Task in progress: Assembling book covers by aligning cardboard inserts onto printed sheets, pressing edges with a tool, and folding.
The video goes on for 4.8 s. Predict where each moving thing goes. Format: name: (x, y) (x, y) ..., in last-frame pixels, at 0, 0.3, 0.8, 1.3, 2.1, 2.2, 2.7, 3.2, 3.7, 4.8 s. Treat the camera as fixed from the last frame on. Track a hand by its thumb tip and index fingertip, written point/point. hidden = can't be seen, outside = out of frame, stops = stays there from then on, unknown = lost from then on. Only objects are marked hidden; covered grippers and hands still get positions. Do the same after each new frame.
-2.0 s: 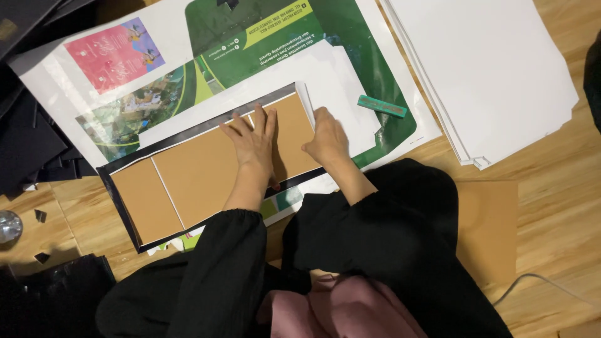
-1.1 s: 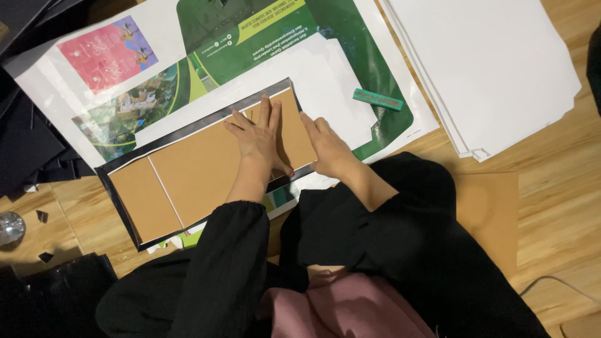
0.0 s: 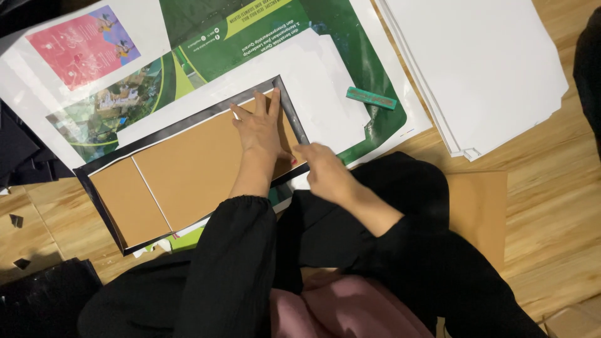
green pressing tool: (371, 99) (371, 99) (371, 99) (360, 96) (308, 146) (310, 150) (311, 107) (301, 123) (308, 164) (277, 87)
right hand: (314, 172)/(298, 146) (307, 176)/(301, 151) (307, 178)/(303, 158) (364, 111)/(364, 87) (319, 157)/(313, 144) (321, 165)/(317, 152) (313, 123)/(314, 110) (308, 135)/(307, 123) (320, 174)/(316, 165) (284, 102)/(283, 91)

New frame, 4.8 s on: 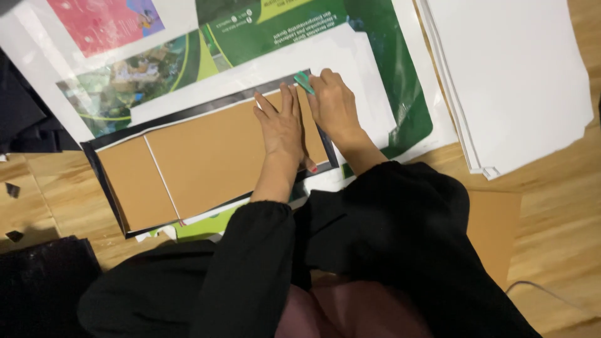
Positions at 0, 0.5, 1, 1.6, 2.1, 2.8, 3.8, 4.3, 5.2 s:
black book cover with brown cardboard inserts: (210, 156) (210, 158) (218, 163) (217, 154) (219, 160) (221, 170) (221, 184) (217, 171) (216, 160)
green pressing tool: (305, 83) (324, 158) (341, 162) (415, 112) (422, 124) stops
left hand: (302, 161)/(294, 89) (301, 167)/(294, 91) (314, 175)/(289, 113) (220, 172)/(165, 125) (256, 211)/(254, 193) (209, 235)/(203, 224) (143, 267)/(135, 251) (184, 184)/(184, 178) (200, 170)/(166, 119)
right hand: (312, 99)/(312, 88) (333, 169)/(333, 158) (346, 180)/(351, 159) (404, 122)/(427, 99) (282, 187)/(283, 187) (316, 207)/(305, 193) (310, 225)/(305, 204) (291, 187)/(292, 183) (231, 132)/(228, 113)

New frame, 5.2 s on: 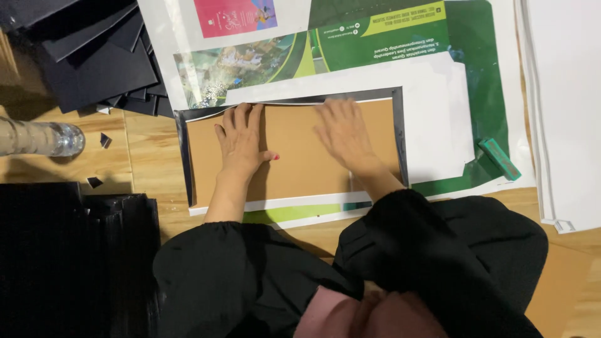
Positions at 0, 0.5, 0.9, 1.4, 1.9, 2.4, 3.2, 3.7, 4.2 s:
black book cover with brown cardboard inserts: (293, 152) (295, 150) (294, 152) (290, 157) (292, 156) (292, 162) (297, 165) (296, 151) (294, 153)
left hand: (275, 158)/(259, 104) (273, 159)/(257, 99) (275, 158)/(257, 108) (331, 199)/(331, 173) (323, 210)/(329, 203) (324, 206)/(328, 201) (354, 202)/(342, 202) (323, 188)/(321, 185) (207, 154)/(181, 155)
right hand: (314, 129)/(315, 110) (335, 124)/(337, 99) (342, 128)/(343, 107) (420, 170)/(421, 169) (395, 195)/(394, 193) (395, 197)/(398, 194) (392, 184)/(392, 184) (386, 182)/(386, 181) (406, 163)/(414, 156)

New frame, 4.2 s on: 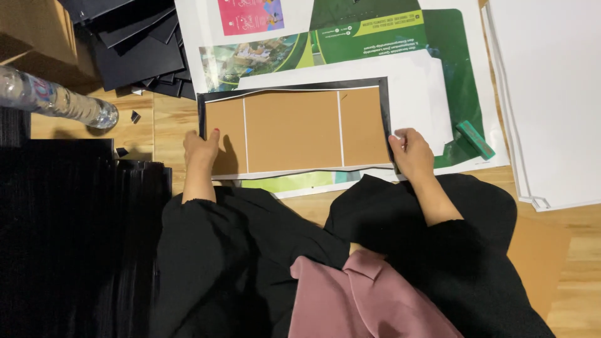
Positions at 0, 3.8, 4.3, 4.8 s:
white cover sheet with black printed back: hidden (563, 100) (535, 89) (318, 52)
left hand: (220, 129)/(197, 130) (225, 162)/(195, 136) unknown
right hand: (390, 139)/(399, 134) (504, 155)/(546, 144) (508, 114)/(502, 92) (324, 120)/(331, 102)

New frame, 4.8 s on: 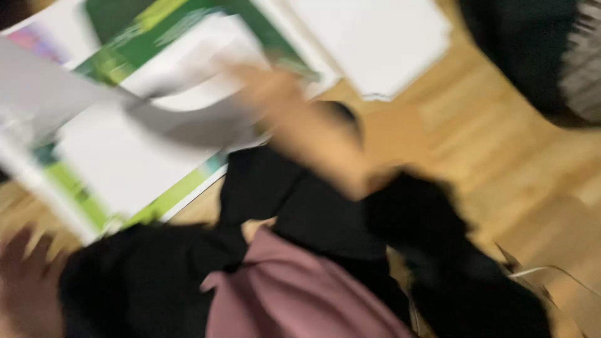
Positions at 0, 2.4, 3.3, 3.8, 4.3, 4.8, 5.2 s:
white cover sheet with notched corners: (150, 155) hidden hidden hidden (231, 85) (231, 56) (149, 104)
white cover sheet with black printed back: (122, 80) (202, 118) (206, 115) (197, 115) (175, 84) (264, 47) (153, 103)
left hand: (39, 270)/(18, 245) outside (122, 207)/(125, 225) (114, 202)/(113, 208) (9, 169)/(43, 163) (42, 230)/(45, 228) (24, 213)/(90, 195)
right hand: (155, 145)/(142, 126) (308, 84)/(308, 65) (195, 187)/(183, 172) (191, 198)/(173, 175) (196, 127)/(208, 132) (243, 30)/(250, 11) (148, 159)/(120, 159)

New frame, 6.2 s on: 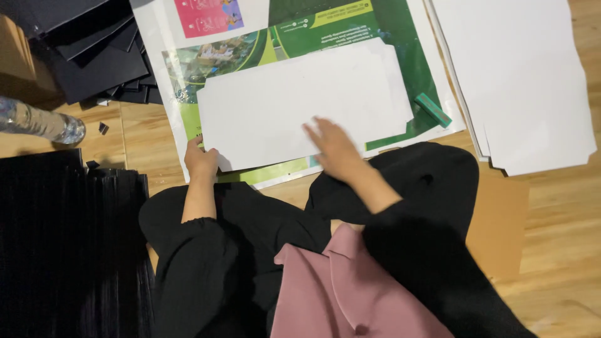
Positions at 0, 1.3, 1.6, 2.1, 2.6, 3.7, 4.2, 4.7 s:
white cover sheet with notched corners: (521, 75) (547, 91) (591, 80) (399, 61) (324, 79) (310, 100) stops
left hand: (213, 151)/(200, 141) (229, 150)/(218, 141) (229, 145)/(221, 137) (195, 121)/(216, 128) (208, 125)/(206, 129) (165, 137)/(154, 132) (175, 330)/outside (209, 292)/(150, 300)
right hand: (322, 154)/(310, 126) (553, 164)/(561, 158) outside (504, 82)/(514, 55) (428, 82)/(433, 69) (410, 88)/(415, 77) unknown

